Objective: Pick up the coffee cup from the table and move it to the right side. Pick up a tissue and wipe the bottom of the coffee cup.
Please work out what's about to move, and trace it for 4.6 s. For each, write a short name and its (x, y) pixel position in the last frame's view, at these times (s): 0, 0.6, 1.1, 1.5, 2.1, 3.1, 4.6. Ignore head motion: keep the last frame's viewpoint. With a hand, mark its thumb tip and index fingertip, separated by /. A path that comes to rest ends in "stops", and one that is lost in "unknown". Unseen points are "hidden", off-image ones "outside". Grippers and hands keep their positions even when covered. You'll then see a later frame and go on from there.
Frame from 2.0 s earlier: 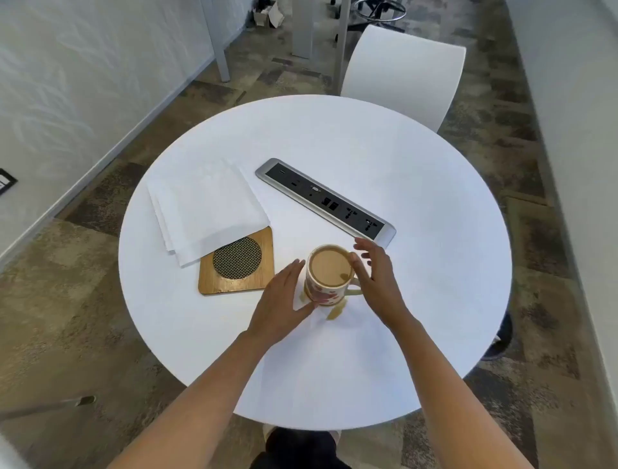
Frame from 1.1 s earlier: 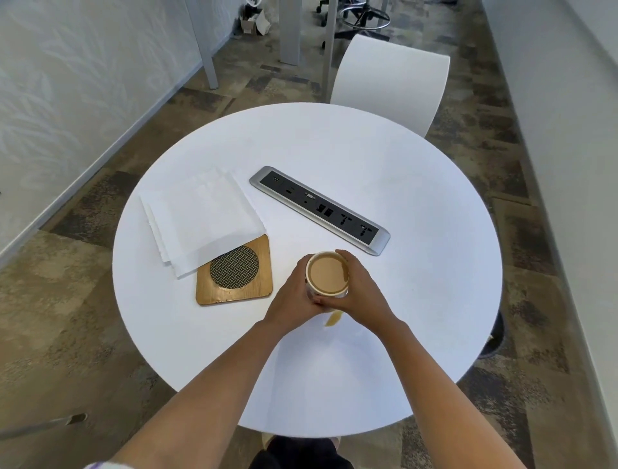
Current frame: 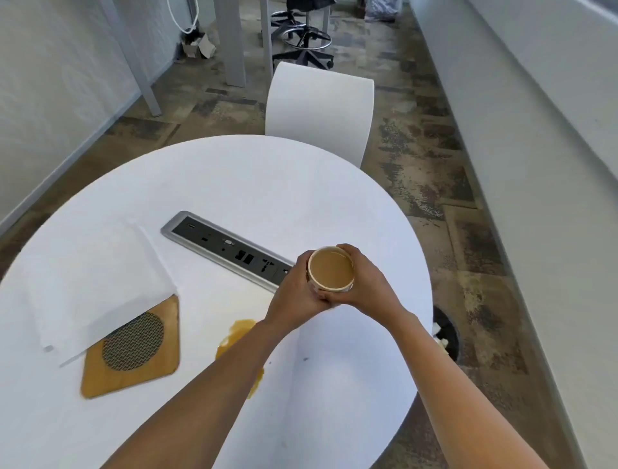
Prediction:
white coffee mug with red hearts: (331, 270) (344, 211) (334, 205) (334, 204) (333, 212) stops
left hand: (344, 301)/(327, 255) (357, 233)/(338, 196) (346, 226)/(329, 193) (345, 227)/(331, 190) (334, 223)/(315, 195) (117, 260)/(113, 246) (36, 301)/(39, 298)
right hand: (315, 292)/(328, 251) (334, 225)/(342, 194) (325, 216)/(333, 186) (325, 217)/(332, 188) (330, 224)/(340, 186) (173, 233)/(179, 224) (137, 270)/(136, 266)

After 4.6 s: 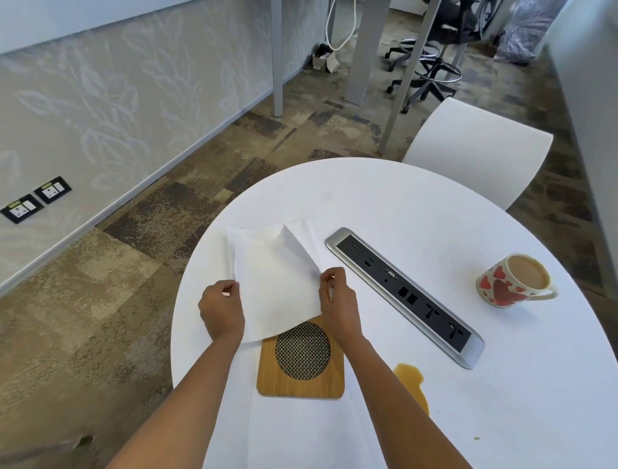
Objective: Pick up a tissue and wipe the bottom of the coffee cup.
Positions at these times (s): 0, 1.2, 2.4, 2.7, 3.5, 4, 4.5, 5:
white coffee mug with red hearts: (514, 281) (514, 281) (521, 280) (519, 277) (511, 275) (556, 248) (571, 246) (600, 257)
white paper tissue: (276, 280) (414, 255) (587, 309) (565, 319) (532, 326) (528, 310) (531, 305) (494, 298)
left hand: (232, 284)/(231, 281) (412, 276)/(417, 262) (542, 293)/(521, 252) (548, 301)/(527, 246) (546, 297)/(520, 255) (604, 271)/(567, 223) outside/(586, 220) outside
right hand: (323, 284)/(322, 279) (443, 275)/(460, 240) outside/(615, 266) (601, 318)/(581, 280) (563, 296)/(566, 280) (572, 290)/(573, 274) (564, 280)/(569, 261) (575, 264)/(558, 250)

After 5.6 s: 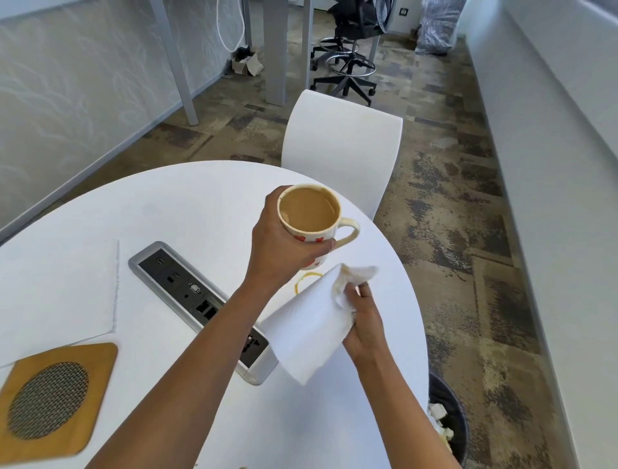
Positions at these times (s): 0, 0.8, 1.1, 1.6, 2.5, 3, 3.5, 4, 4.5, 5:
white coffee mug with red hearts: (309, 221) (316, 226) (325, 233) (322, 227) (332, 235) (307, 232) (307, 231) (313, 234) (324, 239) (309, 231)
white paper tissue: (314, 322) (305, 305) (311, 295) (297, 315) (303, 304) (323, 295) (314, 290) (310, 296) (303, 295) (311, 294)
left hand: (334, 246)/(298, 191) (340, 249)/(304, 194) (350, 260)/(313, 199) (348, 255)/(315, 198) (357, 264)/(323, 202) (331, 259)/(298, 201) (332, 256)/(295, 198) (336, 261)/(303, 202) (349, 267)/(316, 206) (330, 258)/(300, 201)
right hand: (342, 282)/(342, 268) (324, 267)/(339, 266) (321, 258)/(328, 250) (313, 278)/(319, 269) (318, 254)/(317, 238) (338, 273)/(332, 262) (332, 273)/(323, 265) (323, 272)/(341, 268) (313, 258)/(314, 242) (326, 273)/(333, 261)

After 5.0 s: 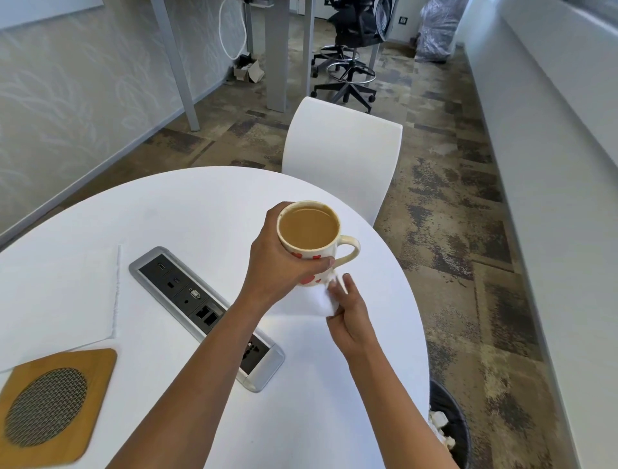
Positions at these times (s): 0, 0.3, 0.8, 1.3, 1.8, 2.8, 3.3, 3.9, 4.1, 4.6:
white coffee mug with red hearts: (309, 238) (296, 238) (292, 239) (291, 241) (286, 237) (280, 238) (286, 241) (288, 242) (287, 244) (292, 249)
white paper tissue: (311, 301) (336, 277) (325, 283) (307, 289) (327, 300) (341, 305) (287, 323) (346, 296) (332, 290) (279, 333)
left hand: (330, 265)/(301, 208) (321, 262)/(287, 209) (313, 262)/(283, 214) (313, 264)/(284, 216) (308, 259)/(278, 211) (304, 258)/(271, 213) (307, 263)/(276, 215) (311, 265)/(278, 216) (311, 266)/(279, 217) (315, 270)/(284, 224)
right hand: (326, 280)/(333, 267) (355, 267)/(358, 257) (315, 307)/(327, 282) (312, 298)/(304, 272) (350, 301)/(349, 273) (364, 308)/(375, 287) (298, 354)/(285, 326) (358, 305)/(355, 281) (343, 311)/(332, 285) (312, 360)/(280, 340)

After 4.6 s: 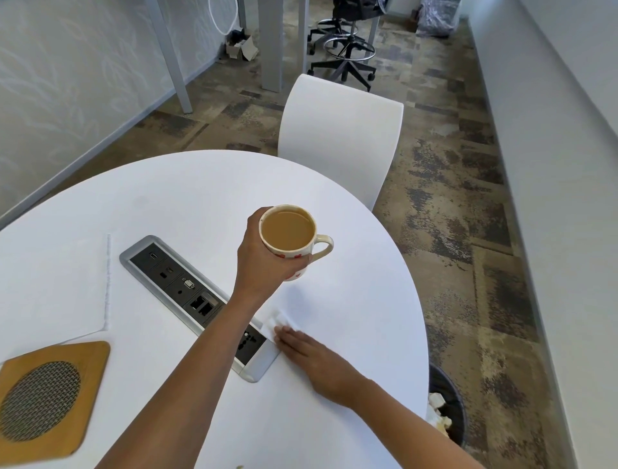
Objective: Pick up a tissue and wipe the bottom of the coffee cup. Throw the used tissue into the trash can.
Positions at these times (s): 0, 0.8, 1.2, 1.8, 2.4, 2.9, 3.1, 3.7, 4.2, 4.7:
white coffee mug with red hearts: (288, 238) (305, 257) (306, 258) (304, 261) (303, 261) (304, 265) stops
white paper tissue: (276, 323) (378, 248) (376, 245) (359, 245) (373, 244) (389, 262) (395, 283) (470, 403) (509, 437) (491, 414)
left hand: (312, 259)/(279, 211) (324, 280)/(301, 235) (324, 279)/(303, 237) (322, 281)/(302, 239) (319, 286)/(290, 236) (307, 281)/(285, 241) (294, 283)/(279, 248) (343, 358)/(348, 338) (395, 382)/(392, 350) (395, 388)/(391, 355)
right hand: (310, 349)/(277, 330) (377, 270)/(384, 244) (372, 265)/(376, 238) (362, 247)/(361, 241) (371, 255)/(367, 248) (390, 274)/(391, 258) (392, 297)/(391, 273) (477, 407)/(474, 392) (518, 440)/(513, 431) (508, 419)/(517, 405)

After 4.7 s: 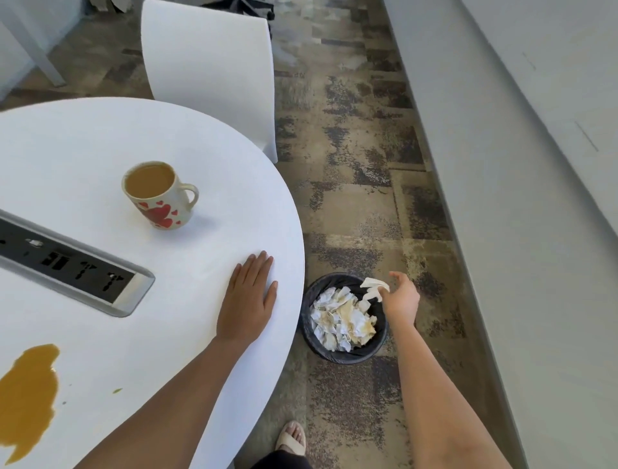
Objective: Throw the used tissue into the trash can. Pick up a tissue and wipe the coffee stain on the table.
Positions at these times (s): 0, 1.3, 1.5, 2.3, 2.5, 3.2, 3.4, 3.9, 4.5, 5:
white paper tissue: outside outside outside outside outside outside outside outside (59, 317) (173, 391)
left hand: (272, 284)/(268, 258) (2, 293)/(17, 277) outside outside outside outside outside outside outside outside
right hand: (385, 287)/(393, 274) (130, 228)/(137, 229) (10, 237)/(24, 237) outside outside outside outside outside outside (138, 428)/(122, 371)

